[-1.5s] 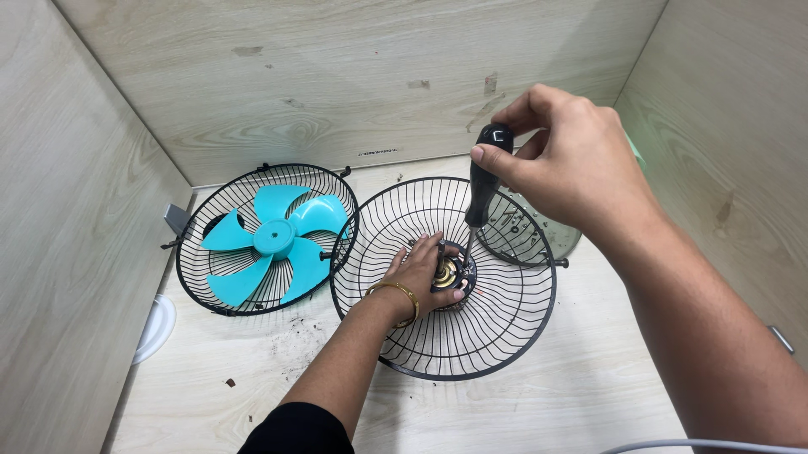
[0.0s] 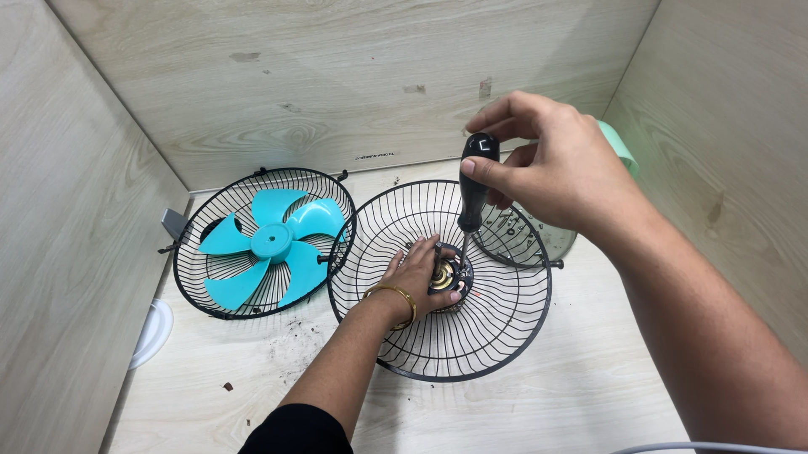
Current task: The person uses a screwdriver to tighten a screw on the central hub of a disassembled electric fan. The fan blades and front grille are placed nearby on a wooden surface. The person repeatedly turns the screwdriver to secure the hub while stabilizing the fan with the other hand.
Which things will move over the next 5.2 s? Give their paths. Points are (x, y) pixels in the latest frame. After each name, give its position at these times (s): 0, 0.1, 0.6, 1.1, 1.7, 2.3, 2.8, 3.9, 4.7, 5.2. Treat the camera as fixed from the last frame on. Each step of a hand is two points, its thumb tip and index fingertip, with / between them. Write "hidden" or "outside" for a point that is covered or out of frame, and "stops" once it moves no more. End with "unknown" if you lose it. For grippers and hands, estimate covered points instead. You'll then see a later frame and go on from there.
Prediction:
left hand: (464, 301)/(440, 241) (464, 301)/(439, 240) (465, 301)/(439, 240) (463, 300)/(438, 239) (463, 300)/(439, 238) (462, 300)/(438, 239) (461, 300)/(439, 242) (460, 300)/(440, 244) (459, 300)/(453, 258) (461, 303)/(456, 259)
right hand: (473, 166)/(480, 131) (472, 166)/(467, 119) (466, 164)/(478, 138) (472, 166)/(481, 136) (476, 166)/(492, 140) (485, 162)/(497, 143) (498, 157)/(502, 133) (491, 165)/(492, 135) (484, 163)/(501, 138) (493, 167)/(473, 136)

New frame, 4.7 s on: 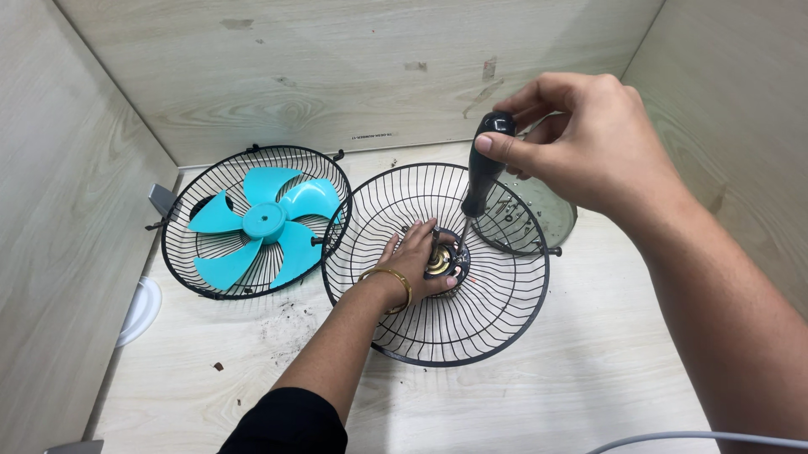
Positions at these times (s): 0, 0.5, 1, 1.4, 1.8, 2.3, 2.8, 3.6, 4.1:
left hand: (458, 287)/(453, 245) (460, 291)/(456, 246) (459, 289)/(453, 247) (458, 288)/(439, 233) (457, 287)/(451, 242) (459, 286)/(437, 228) (455, 291)/(448, 246) stops
right hand: (491, 145)/(509, 119) (501, 148)/(480, 115) (492, 145)/(514, 110) (484, 162)/(487, 119) (488, 159)/(488, 95) (492, 146)/(502, 102) (481, 147)/(494, 117) (476, 148)/(462, 112) (460, 153)/(466, 113)

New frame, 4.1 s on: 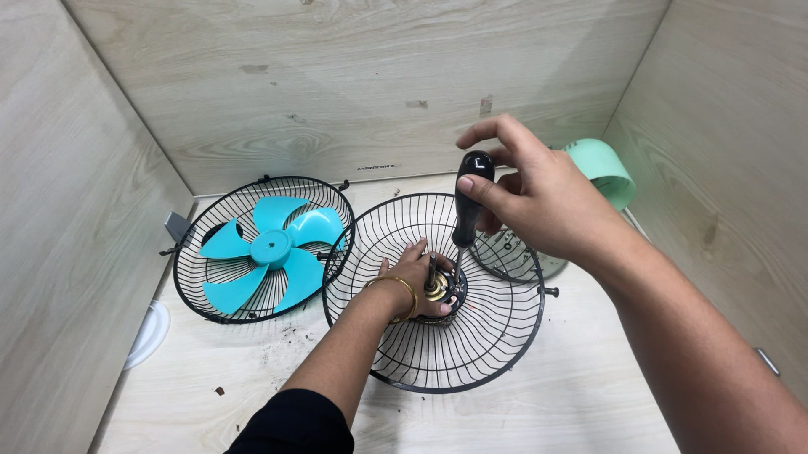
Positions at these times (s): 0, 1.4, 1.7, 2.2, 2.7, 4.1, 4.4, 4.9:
black-handled screwdriver: (467, 218) (489, 221) (484, 219) (485, 221) (488, 220) (475, 235) (469, 234) (465, 232)
left hand: (451, 316)/(452, 272) (451, 314)/(444, 263) (455, 313)/(434, 253) (454, 311)/(432, 253) (454, 309)/(432, 250) (453, 314)/(430, 254) stops
right hand: (461, 184)/(467, 147) (493, 194)/(496, 154) (496, 200)/(488, 163) (509, 194)/(482, 157) (494, 194)/(497, 158) (488, 205)/(484, 165) (465, 198)/(486, 167) (468, 199)/(486, 167)

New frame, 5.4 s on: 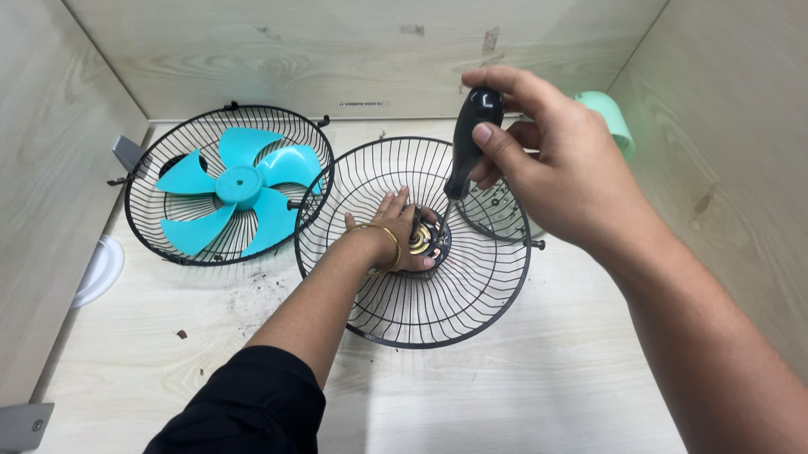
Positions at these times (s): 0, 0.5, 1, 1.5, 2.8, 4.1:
black-handled screwdriver: (463, 168) (463, 164) (459, 162) (464, 163) (479, 156) (475, 163)
right hand: (475, 132)/(465, 79) (464, 132)/(477, 78) (453, 130)/(465, 91) (479, 135)/(472, 85) (487, 109)/(497, 75) (478, 128)/(494, 85)

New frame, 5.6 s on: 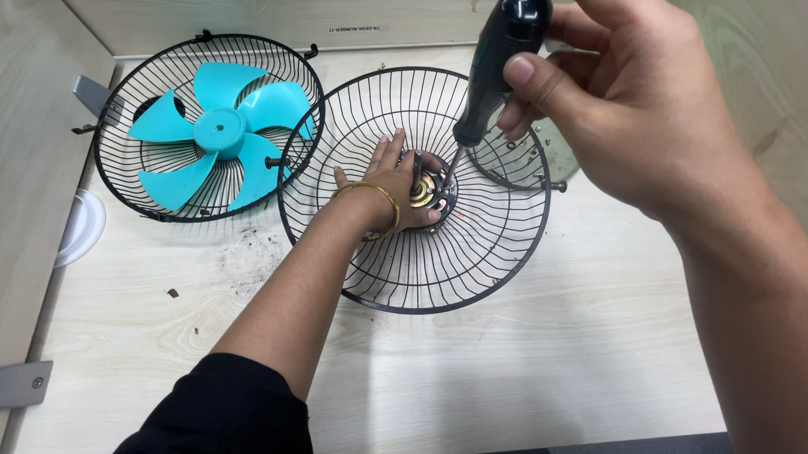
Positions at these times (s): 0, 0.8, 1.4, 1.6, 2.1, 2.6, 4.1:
black-handled screwdriver: (481, 107) (488, 103) (471, 104) (461, 104) (465, 99) (476, 101) (605, 197)
left hand: (439, 226)/(414, 154) (440, 223)/(424, 159) (478, 158)/(457, 146) (469, 155)/(450, 142) (466, 159)/(456, 142) (475, 158)/(464, 145) (505, 161)/(495, 158)
right hand: (508, 64)/outside (500, 55)/outside (476, 72)/(458, 4) (441, 71)/(454, 6) (496, 41)/outside (482, 44)/outside (609, 109)/(593, 104)

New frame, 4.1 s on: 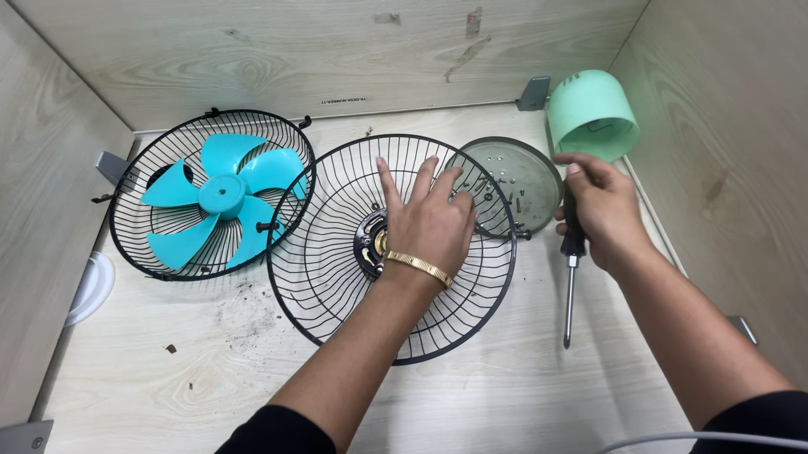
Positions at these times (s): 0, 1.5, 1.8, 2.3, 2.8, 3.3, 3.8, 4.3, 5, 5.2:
black-handled screwdriver: (573, 246) (478, 169) (535, 196) (448, 243) (490, 287) (481, 297) (425, 228) (420, 225) (443, 163) (414, 177)
black wire fan grille with motor hub: (391, 248) (386, 249) (373, 256) (360, 267) (360, 267) (381, 254) (384, 252) (387, 254) (391, 246) (391, 246)
small metal screw: hidden hidden (478, 147) (368, 182) (417, 248) (399, 263) (387, 265) (382, 272) (396, 262) (389, 257)
left hand: (471, 217)/(463, 213) (412, 151)/(407, 132) (384, 149)/(382, 140) (371, 196)/(387, 208) (387, 267)/(391, 261) (403, 318)/(384, 230) (396, 320)/(383, 234) (395, 321)/(385, 234) (394, 266)/(386, 255) (391, 271)/(384, 261)
right hand: (567, 165)/(555, 159) (460, 190)/(464, 170) (477, 151)/(487, 144) (375, 196)/(383, 178) (429, 251)/(430, 237) (407, 269)/(409, 251) (392, 272)/(399, 257) (389, 288)/(397, 260) (457, 116)/(496, 39) (424, 126)/(463, 64)

